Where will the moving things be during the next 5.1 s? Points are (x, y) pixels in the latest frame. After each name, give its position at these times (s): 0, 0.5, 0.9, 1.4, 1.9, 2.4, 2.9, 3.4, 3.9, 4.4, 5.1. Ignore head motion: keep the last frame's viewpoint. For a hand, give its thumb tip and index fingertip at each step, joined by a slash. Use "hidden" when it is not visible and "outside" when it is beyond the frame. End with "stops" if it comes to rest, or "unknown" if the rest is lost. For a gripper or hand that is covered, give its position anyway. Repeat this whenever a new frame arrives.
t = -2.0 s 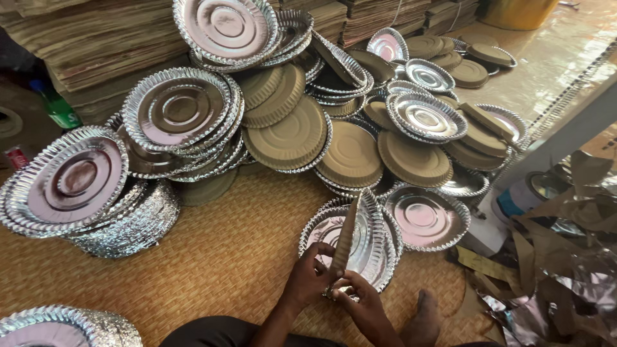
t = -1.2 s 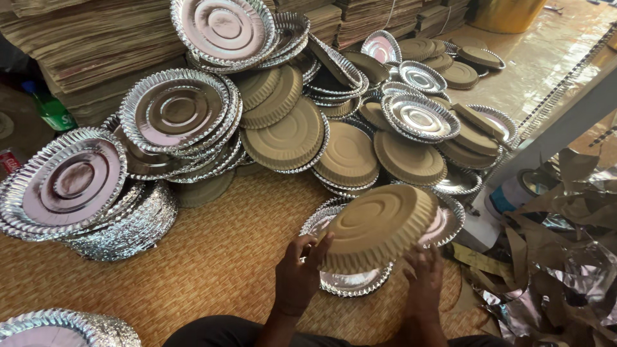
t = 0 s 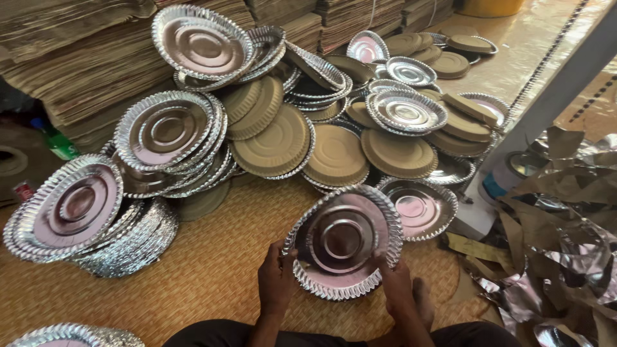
silver foil paper plate: (342, 240) (344, 248) (341, 246) (269, 227) (270, 267) (265, 301) stops
silver foil paper plate: hidden (363, 260) (362, 262) (349, 251) (349, 251) (376, 249) (373, 255) (358, 229) (346, 229) (322, 228) (305, 253)
left hand: (295, 251)/(290, 244) (291, 252)/(286, 253) (293, 251)/(288, 254) (234, 257)/(224, 251) (250, 284)/(237, 280) (352, 301)/(349, 259) (346, 300)/(329, 245) (341, 268)/(346, 269) (328, 251)/(329, 246) (344, 266)/(331, 256) (303, 262)/(303, 253)
right hand: (379, 255)/(378, 248) (384, 256)/(384, 253) (381, 259)/(382, 253) (398, 259)/(414, 249) (402, 262)/(413, 249) (415, 259)/(446, 228) (415, 254)/(437, 228) (365, 250)/(381, 220) (342, 265)/(364, 229) (344, 263)/(360, 228) (362, 270)/(364, 259)

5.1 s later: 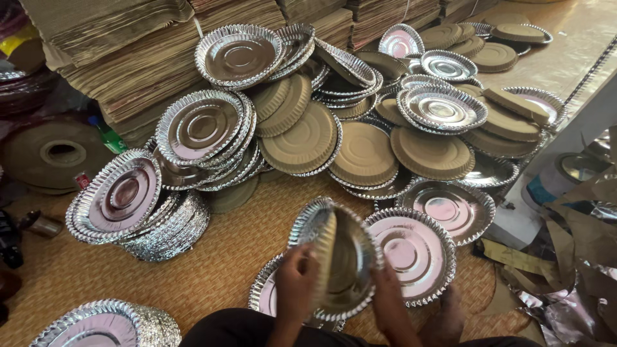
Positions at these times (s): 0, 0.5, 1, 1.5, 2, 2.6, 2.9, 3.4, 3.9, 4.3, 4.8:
silver foil paper plate: (314, 246) (307, 272) (310, 292) (312, 299) (282, 295) stops
silver foil paper plate: (342, 262) (415, 221) (400, 231) (388, 228) (358, 236) (301, 269) (292, 288) (297, 299) (278, 317) (275, 293) (287, 248)
silver foil paper plate: hidden hidden hidden hidden hidden (352, 259) (351, 267) (357, 276) (358, 287) (370, 274) (425, 228)
left hand: (314, 255)/(315, 247) (321, 317)/(321, 312) (335, 300)/(335, 291) (289, 270)/(284, 259) (318, 246)/(311, 224) (349, 278)/(349, 257) (341, 274)/(349, 259) (348, 278)/(353, 263) (349, 277)/(353, 262) (354, 270)/(346, 245) (306, 274)/(310, 260)
right hand: (374, 267)/(378, 257) (453, 250)/(457, 240) (442, 258)/(445, 251) (439, 256)/(443, 244) (421, 259)/(407, 250) (352, 267)/(355, 235) (351, 269)/(355, 234) (365, 272)/(364, 237) (371, 280)/(374, 238) (378, 273)/(381, 243) (474, 256)/(485, 241)

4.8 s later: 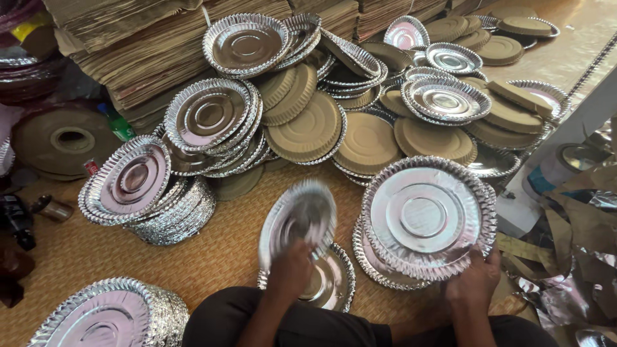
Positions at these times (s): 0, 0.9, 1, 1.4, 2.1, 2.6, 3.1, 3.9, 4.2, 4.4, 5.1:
silver foil paper plate: (298, 229) (275, 284) (275, 284) hidden hidden hidden hidden hidden hidden hidden hidden
silver foil paper plate: (426, 218) (352, 250) (342, 249) (303, 275) (298, 261) (272, 260) stops
silver foil paper plate: (381, 265) (381, 265) (381, 265) (381, 265) (388, 230) (385, 212) (338, 247) (345, 244) (344, 246) (343, 245) (328, 249)
silver foil paper plate: hidden hidden hidden hidden hidden hidden hidden (330, 259) (325, 263) (324, 261) (355, 243)
left hand: (309, 261)/(313, 247) (305, 242)/(296, 236) (297, 239)/(287, 235) (269, 262)/(262, 260) (274, 245)/(259, 228) (317, 240)/(312, 225) (329, 235)/(325, 225) (326, 239)/(334, 223) (326, 235)/(329, 227) (324, 234)/(330, 226) (306, 238)/(298, 225)
right hand: (472, 245)/(484, 231) (404, 253)/(403, 241) (396, 257)/(400, 246) (347, 289)/(349, 257) (388, 275)/(393, 234) (407, 251)/(409, 242) (358, 255)/(352, 245) (344, 262)/(338, 254) (337, 267)/(332, 259) (337, 267)/(331, 261) (373, 248)/(372, 238)

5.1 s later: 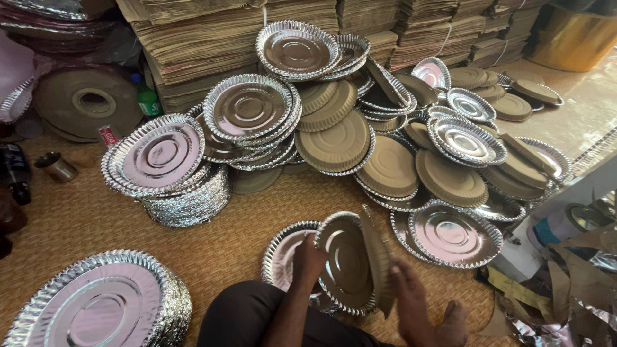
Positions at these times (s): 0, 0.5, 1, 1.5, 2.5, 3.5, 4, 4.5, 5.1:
silver foil paper plate: (345, 262) (307, 269) (306, 274) hidden hidden hidden hidden hidden hidden
silver foil paper plate: (377, 260) (440, 255) (360, 231) (316, 275) (311, 279) (311, 279) hidden hidden hidden
silver foil paper plate: (453, 233) (453, 233) (453, 233) (453, 233) (440, 227) (375, 242) (315, 264) (322, 261) (343, 255)
silver foil paper plate: (400, 231) (400, 231) (400, 231) (400, 231) (400, 231) (400, 231) (400, 231) (437, 231) (417, 240)
left hand: (322, 248)/(315, 233) (273, 245)/(268, 242) (271, 257)/(264, 254) (278, 240)/(277, 255) (329, 244)/(332, 236) (317, 213)/(304, 207) (266, 249)/(261, 245) (275, 260)/(268, 255) (359, 256)/(359, 236)
right hand: (394, 268)/(391, 258) (468, 278)/(471, 261) (357, 287)/(359, 270) (334, 322)/(330, 314) (445, 270)/(446, 266) (455, 288)/(450, 269) (436, 263)/(441, 241) (428, 264)/(428, 256) (430, 273)/(428, 266)

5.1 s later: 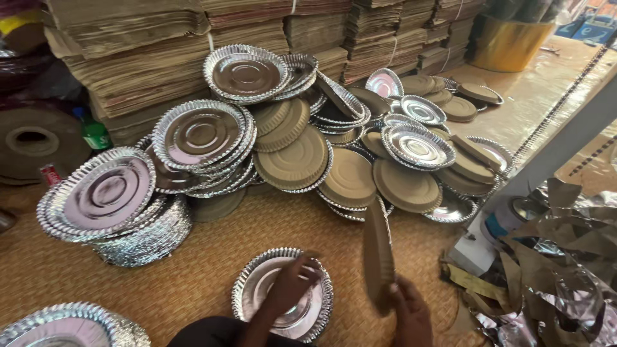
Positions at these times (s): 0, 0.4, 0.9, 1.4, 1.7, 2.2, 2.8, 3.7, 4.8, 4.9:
silver foil paper plate: (379, 253) (362, 276) (352, 284) (355, 283) (360, 284) (359, 288) (313, 272) (286, 285) hidden hidden
silver foil paper plate: hidden hidden (338, 294) (330, 298) (330, 298) (345, 290) (392, 273) (354, 241) (284, 277) (283, 280)
left hand: (319, 278)/(319, 256) (348, 304)/(341, 268) (345, 303)/(338, 272) (333, 293)/(337, 274) (334, 289)/(336, 270) (337, 292)/(339, 270) (283, 271)/(273, 255) (251, 283)/(234, 274) (286, 244)/(271, 229) (283, 242)/(270, 230)
right hand: (393, 285)/(392, 277) (352, 312)/(347, 296) (352, 311)/(348, 296) (343, 306)/(337, 292) (340, 308)/(334, 293) (339, 303)/(336, 296) (421, 289)/(419, 282) (358, 304)/(361, 284) (329, 193)/(326, 197) (321, 182)/(317, 187)

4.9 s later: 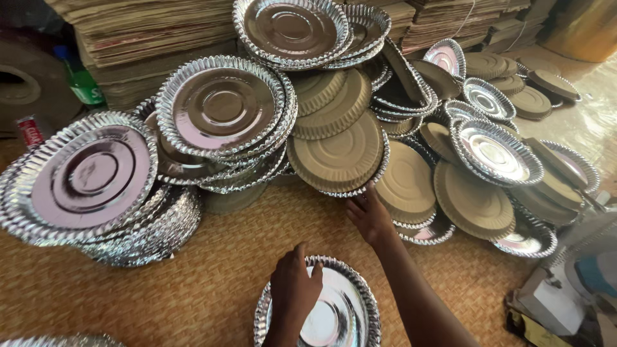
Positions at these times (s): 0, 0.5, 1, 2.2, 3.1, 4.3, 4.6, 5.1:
silver foil paper plate: (336, 151) (410, 218) outside outside outside (559, 346) outside (329, 325)
silver foil paper plate: hidden hidden hidden (420, 343) outside (320, 286) (313, 301) hidden
silver foil paper plate: hidden (473, 232) outside outside stops
left hand: (319, 266)/(303, 246) (312, 260)/(308, 247) outside (392, 343)/(383, 294) outside/(412, 336) (278, 272)/(267, 252) (267, 279)/(261, 273) (258, 250)/(258, 259)
right hand: (371, 186)/(361, 188) (451, 257)/(446, 250) outside (403, 330)/(391, 308) outside/(403, 332) outside outside outside

